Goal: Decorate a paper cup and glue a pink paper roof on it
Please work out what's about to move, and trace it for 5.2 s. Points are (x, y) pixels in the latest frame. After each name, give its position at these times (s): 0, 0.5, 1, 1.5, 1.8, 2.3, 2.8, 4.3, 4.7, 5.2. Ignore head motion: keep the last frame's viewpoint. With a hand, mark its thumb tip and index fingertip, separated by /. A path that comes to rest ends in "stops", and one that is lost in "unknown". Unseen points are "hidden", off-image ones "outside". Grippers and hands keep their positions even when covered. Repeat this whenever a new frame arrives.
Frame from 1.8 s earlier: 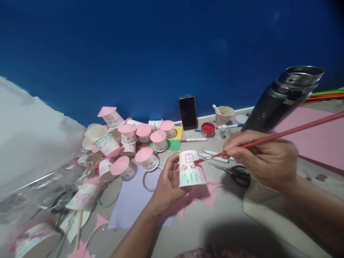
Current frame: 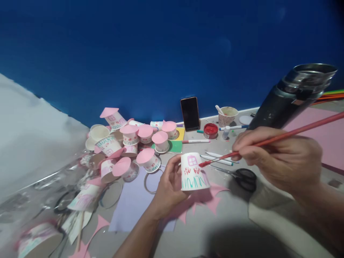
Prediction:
decorated white paper cup: (193, 172) (194, 173) (186, 165) (183, 160) (183, 160) (182, 160) (176, 161) (190, 152) stops
long red paintbrush: (274, 139) (268, 144) (279, 132) (343, 77) (235, 78) (210, 96) (207, 99) stops
left hand: (198, 192)/(186, 157) (200, 193)/(186, 157) (190, 178)/(175, 153) (186, 172)/(171, 152) (183, 171)/(170, 151) (185, 168)/(170, 151) (177, 165)/(171, 152) (179, 190)/(181, 173) (218, 202)/(223, 194) (211, 196)/(214, 192)
right hand: (232, 149)/(235, 157) (230, 151)/(232, 158) (235, 136)/(232, 139) (261, 96)/(252, 107) (230, 89)/(232, 93) (207, 114)/(210, 111) (205, 114)/(209, 112) (225, 158)/(226, 159) (225, 159)/(229, 157) (224, 154)/(227, 155)

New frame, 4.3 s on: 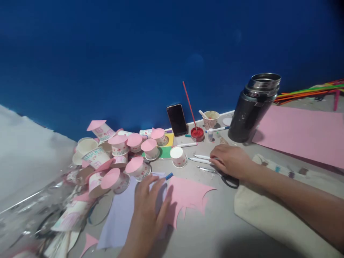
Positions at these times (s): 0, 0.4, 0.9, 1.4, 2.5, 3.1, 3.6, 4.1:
decorated white paper cup: (178, 157) (178, 157) (178, 157) (178, 157) (178, 157) (178, 157) (179, 158) (165, 169)
left hand: (167, 197)/(169, 179) (206, 205)/(209, 195) (199, 198)/(201, 195) (169, 178)/(173, 180) (164, 186)/(165, 173) (160, 178)/(163, 170) (181, 157)/(177, 147) (150, 158)/(157, 159)

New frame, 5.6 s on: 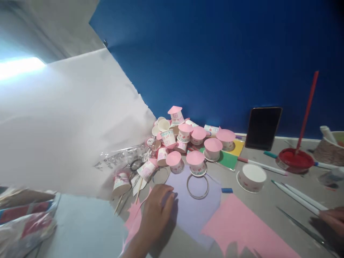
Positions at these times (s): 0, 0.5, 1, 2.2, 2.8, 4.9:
thin roll of tape: (198, 186) (198, 183) (213, 214) (214, 204) (223, 214) (214, 206)
left hand: (173, 192)/(176, 191) (194, 193)/(199, 196) (206, 232)/(211, 233) (211, 219)/(216, 229) (232, 199)/(238, 189) (224, 194)/(227, 198)

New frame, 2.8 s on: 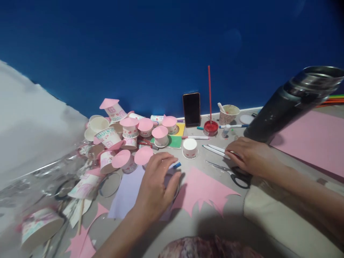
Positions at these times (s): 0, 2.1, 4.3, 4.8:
white marker with pink end: (198, 137) (198, 137) (208, 150) (218, 155)
pink marker cap: (185, 138) (185, 138) (192, 147) (173, 165)
left hand: (175, 174)/(177, 165) (172, 174)/(175, 175) (180, 180)/(172, 158) (200, 201)/(197, 206)
right hand: (226, 153)/(227, 157) (230, 153)/(231, 152) (207, 153)/(210, 154) unknown

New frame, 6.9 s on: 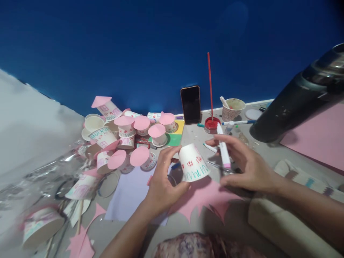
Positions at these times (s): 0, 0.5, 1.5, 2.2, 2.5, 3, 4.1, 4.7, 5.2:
decorated white paper cup: (193, 163) (183, 162) (186, 166) (188, 169) (187, 170) (188, 172) (194, 163) (189, 163) (189, 165)
white marker with pink end: (223, 147) (235, 173) (223, 186) (220, 192) (218, 193) (216, 195) (218, 150) (242, 180) (238, 180)
left hand: (188, 178)/(183, 148) (181, 174)/(178, 151) (184, 179)/(183, 153) (185, 181)/(184, 155) (184, 182)/(184, 156) (186, 183)/(185, 157) (188, 183)/(179, 151) (180, 179)/(179, 150) (182, 180)/(181, 152)
right hand: (216, 178)/(214, 139) (222, 177)/(215, 175) (212, 185)/(205, 188) (211, 193)/(205, 193) (209, 193)/(203, 195) (208, 196)/(201, 198) (212, 179)/(208, 147) (226, 184)/(219, 181) (223, 182)/(219, 186)

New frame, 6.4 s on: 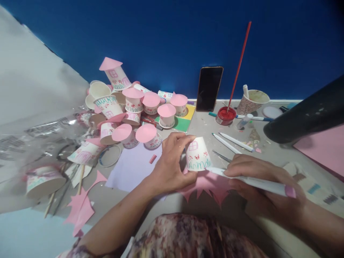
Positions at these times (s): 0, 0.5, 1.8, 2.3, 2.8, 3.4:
decorated white paper cup: (198, 154) (197, 156) (196, 159) (197, 162) (197, 152) (198, 145)
white marker with pink end: (252, 181) (250, 183) (236, 188) (231, 191) (270, 167) (270, 159)
left hand: (193, 169)/(197, 141) (196, 169)/(197, 142) (195, 172)/(197, 144) (192, 172)/(197, 146) (195, 165)/(193, 137) (196, 158)/(188, 130)
right hand: (231, 179)/(227, 179) (230, 180)/(225, 180) (220, 186)/(215, 188) (215, 188)/(209, 191) (243, 165)/(239, 164) (249, 156)/(246, 155)

